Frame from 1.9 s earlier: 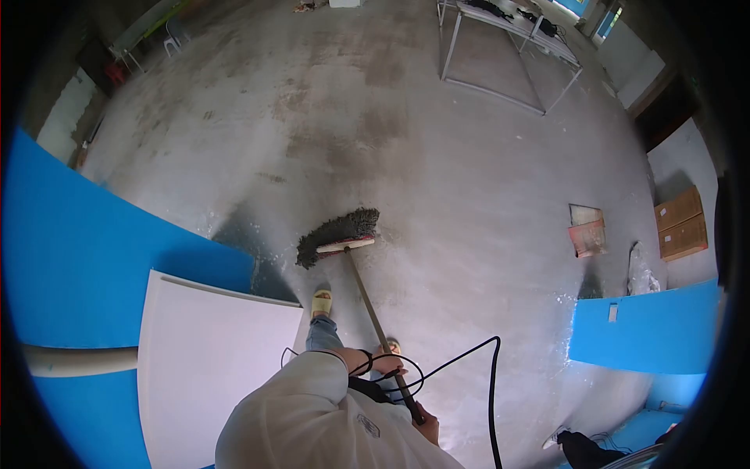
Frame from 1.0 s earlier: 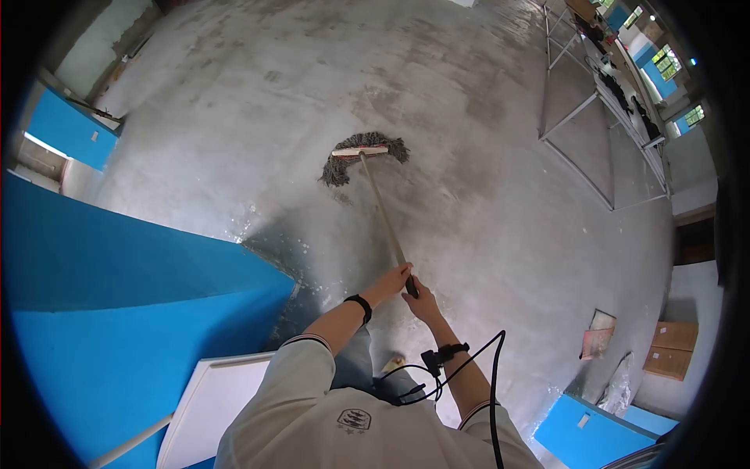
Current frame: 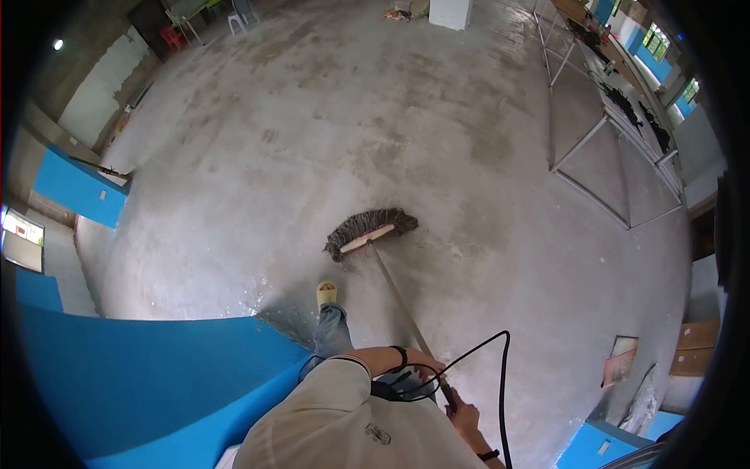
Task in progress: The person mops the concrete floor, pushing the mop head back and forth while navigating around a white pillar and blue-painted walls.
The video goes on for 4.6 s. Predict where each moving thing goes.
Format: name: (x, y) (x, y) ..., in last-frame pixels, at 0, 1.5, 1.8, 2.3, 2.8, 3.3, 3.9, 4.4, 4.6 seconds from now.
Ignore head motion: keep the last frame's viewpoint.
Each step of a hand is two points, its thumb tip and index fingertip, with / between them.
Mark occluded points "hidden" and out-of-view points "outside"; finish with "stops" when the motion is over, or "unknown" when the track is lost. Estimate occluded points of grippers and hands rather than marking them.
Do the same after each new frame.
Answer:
grey string mop with wooden handle: (371, 244) (280, 195) (273, 186) (280, 172) (319, 169) (321, 77) (300, 52) (276, 91) (278, 87)
left hand: (444, 374)/(438, 376) (289, 320)/(286, 320) (282, 302)/(286, 305) (253, 306)/(259, 311) (249, 304)/(257, 311) (286, 155)/(288, 153) (270, 112)/(274, 109) (229, 169)/(233, 167) (230, 166)/(235, 165)
right hand: (444, 407)/(453, 386) (254, 349)/(275, 331) (230, 314)/(250, 304) (228, 324)/(242, 319) (232, 310)/(244, 310) (267, 156)/(276, 156) (249, 107)/(262, 106) (204, 172)/(220, 167) (206, 165)/(220, 157)

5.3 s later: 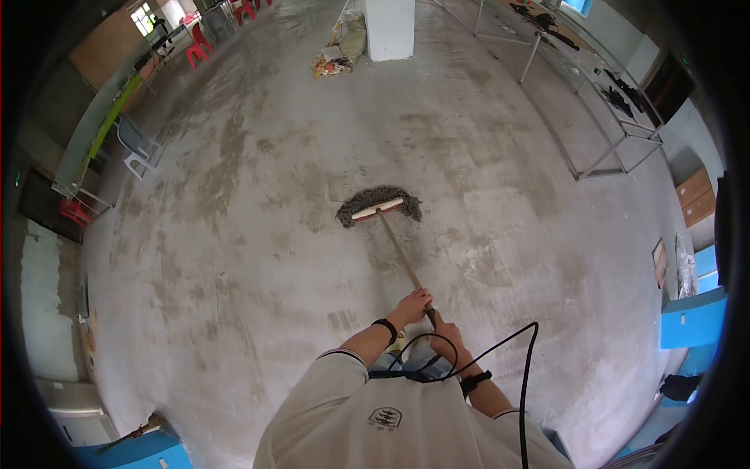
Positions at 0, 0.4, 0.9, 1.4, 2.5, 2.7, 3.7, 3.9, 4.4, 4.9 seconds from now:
grey string mop with wooden handle: (380, 212) (378, 163) (358, 111) (322, 81) (373, 159) (375, 156) (318, 69) (313, 72) (304, 114) (295, 136)
left hand: (424, 311)/(428, 305) (410, 255)/(418, 252) (390, 166)/(391, 163) (350, 133)/(349, 134) (414, 264)/(417, 266) (408, 259)/(411, 261) (346, 119)/(349, 114) (348, 124)/(350, 118) (340, 191)/(337, 187) (311, 239)/(316, 238)
right hand: (434, 335)/(437, 313) (422, 278)/(424, 255) (391, 166)/(392, 155) (344, 136)/(349, 125) (421, 288)/(431, 276) (417, 280)/(425, 266) (346, 119)/(350, 109) (348, 123)/(351, 113) (334, 194)/(335, 177) (306, 244)/(315, 225)

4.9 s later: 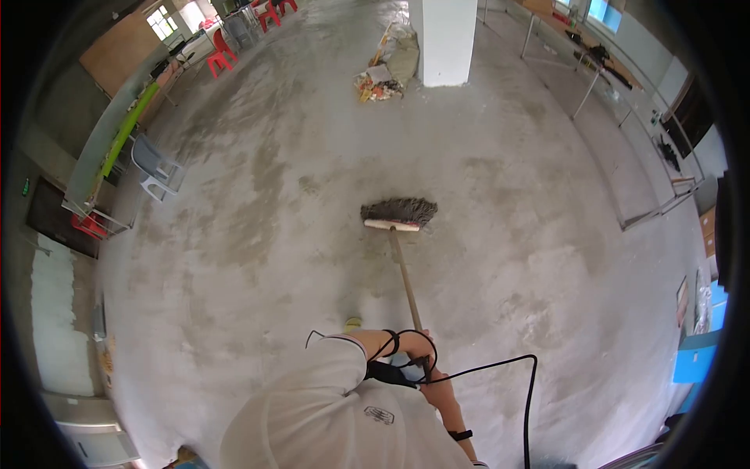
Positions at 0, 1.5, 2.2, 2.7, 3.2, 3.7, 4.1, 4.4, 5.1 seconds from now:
grey string mop with wooden handle: (393, 230) (290, 178) (274, 291) (260, 218) (235, 187) (231, 264) (249, 347) (253, 336) (219, 250)
left hand: (419, 365)/(423, 361) (323, 274)/(324, 272) (312, 401)/(314, 397) (292, 326)/(292, 323) (262, 267)/(263, 263) (284, 358)/(283, 353) (294, 448)/(306, 447) (278, 429)/(286, 427) (246, 341)/(248, 337)
right hand: (425, 383)/(431, 358) (319, 288)/(324, 264) (310, 422)/(314, 403) (286, 342)/(289, 321) (251, 281)/(256, 258) (281, 376)/(276, 351) outside/(298, 464) (281, 465)/(285, 454) (237, 359)/(242, 341)

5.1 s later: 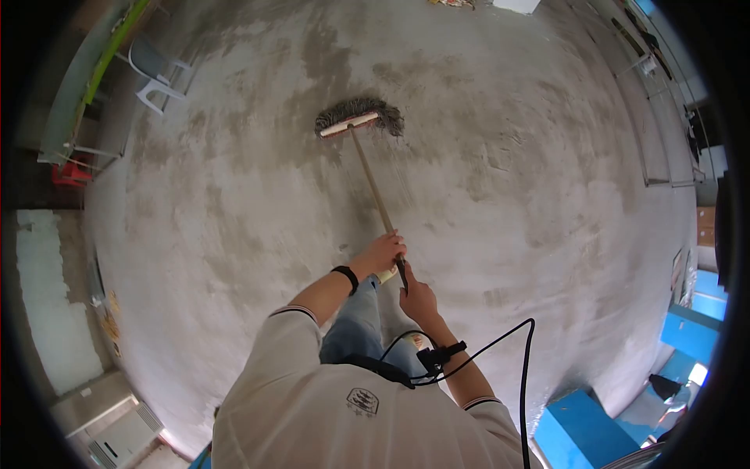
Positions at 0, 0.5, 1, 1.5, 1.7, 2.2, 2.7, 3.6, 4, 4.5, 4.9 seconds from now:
grey string mop with wooden handle: (352, 129) (402, 203) (491, 346) (505, 314) (504, 261) (509, 196) (553, 297) (567, 332) (554, 295) (582, 253) (586, 316)
left hand: (397, 263)/(402, 257) (457, 350)/(459, 346) (469, 452)/(482, 453) (483, 425)/(491, 423) (496, 382)/(500, 380) (523, 294)/(523, 285) (541, 383)/(549, 371) (532, 408)/(533, 403) (530, 391)/(531, 386) (553, 330)/(560, 319) (555, 383)/(563, 373)
right hand: (404, 293)/(411, 265) (462, 377)/(472, 356) outside/(488, 463) (491, 447)/(502, 435) (502, 409)/(514, 393) (536, 346)/(544, 325) (554, 414)/(562, 399) (527, 450)/(534, 440) (539, 440)/(546, 430) (571, 373)/(579, 358) (569, 417)/(576, 406)

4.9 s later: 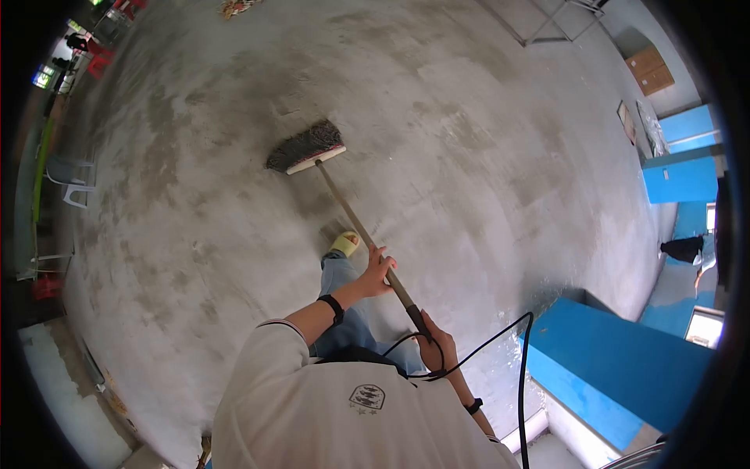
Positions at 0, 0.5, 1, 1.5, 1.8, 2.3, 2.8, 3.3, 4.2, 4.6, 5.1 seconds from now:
grey string mop with wooden handle: (319, 164) (461, 316) (459, 292) (421, 166) (424, 166) (480, 275) (522, 364) (510, 310) (449, 325) (451, 411) (435, 388)
left hand: (397, 288)/(395, 267) (467, 407)/(474, 400) (464, 390)/(465, 386) (441, 286)/(446, 280) (455, 276)/(464, 264) (494, 369)/(504, 356) (507, 422)/(514, 419) (496, 387)/(501, 378) (477, 387)/(478, 383) (458, 462)/(459, 459) (438, 447)/(440, 441)
right hand: (419, 335)/(425, 311) (491, 457)/(500, 444) (483, 437)/(490, 428) (470, 344)/(478, 319) (499, 326)/(503, 305) (521, 405)/(526, 391) (527, 467)/(534, 456) (518, 434)/(525, 422) (508, 436)/(512, 419) outside outside

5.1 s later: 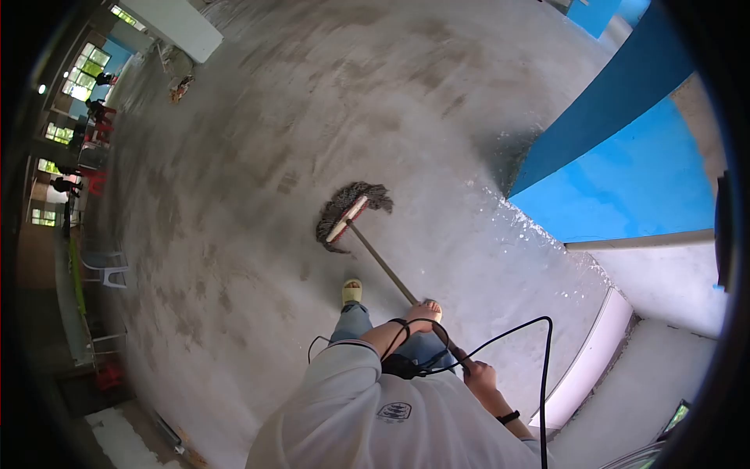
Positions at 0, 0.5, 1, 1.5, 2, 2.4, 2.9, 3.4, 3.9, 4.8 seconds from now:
grey string mop with wooden handle: (349, 223) (228, 164) (213, 170) (272, 208) (318, 243) (271, 220) (184, 202) (196, 241) (266, 309) (195, 245)
left hand: (426, 326)/(427, 320) (287, 242)/(295, 219) (267, 239)/(276, 217) (364, 309)/(380, 300) (409, 334)/(412, 329) (365, 276)/(367, 273) (253, 253)/(254, 246) (282, 287)/(280, 277) (369, 391)/(381, 383) (265, 324)/(267, 301)
right hand: (465, 370)/(461, 350) (315, 246)/(307, 222) (288, 240)/(283, 217) (403, 335)/(392, 310) (464, 404)/(457, 379) (419, 320)/(407, 297) (245, 264)/(243, 245) (274, 310)/(278, 288) (392, 415)/(393, 396) (277, 333)/(274, 315)

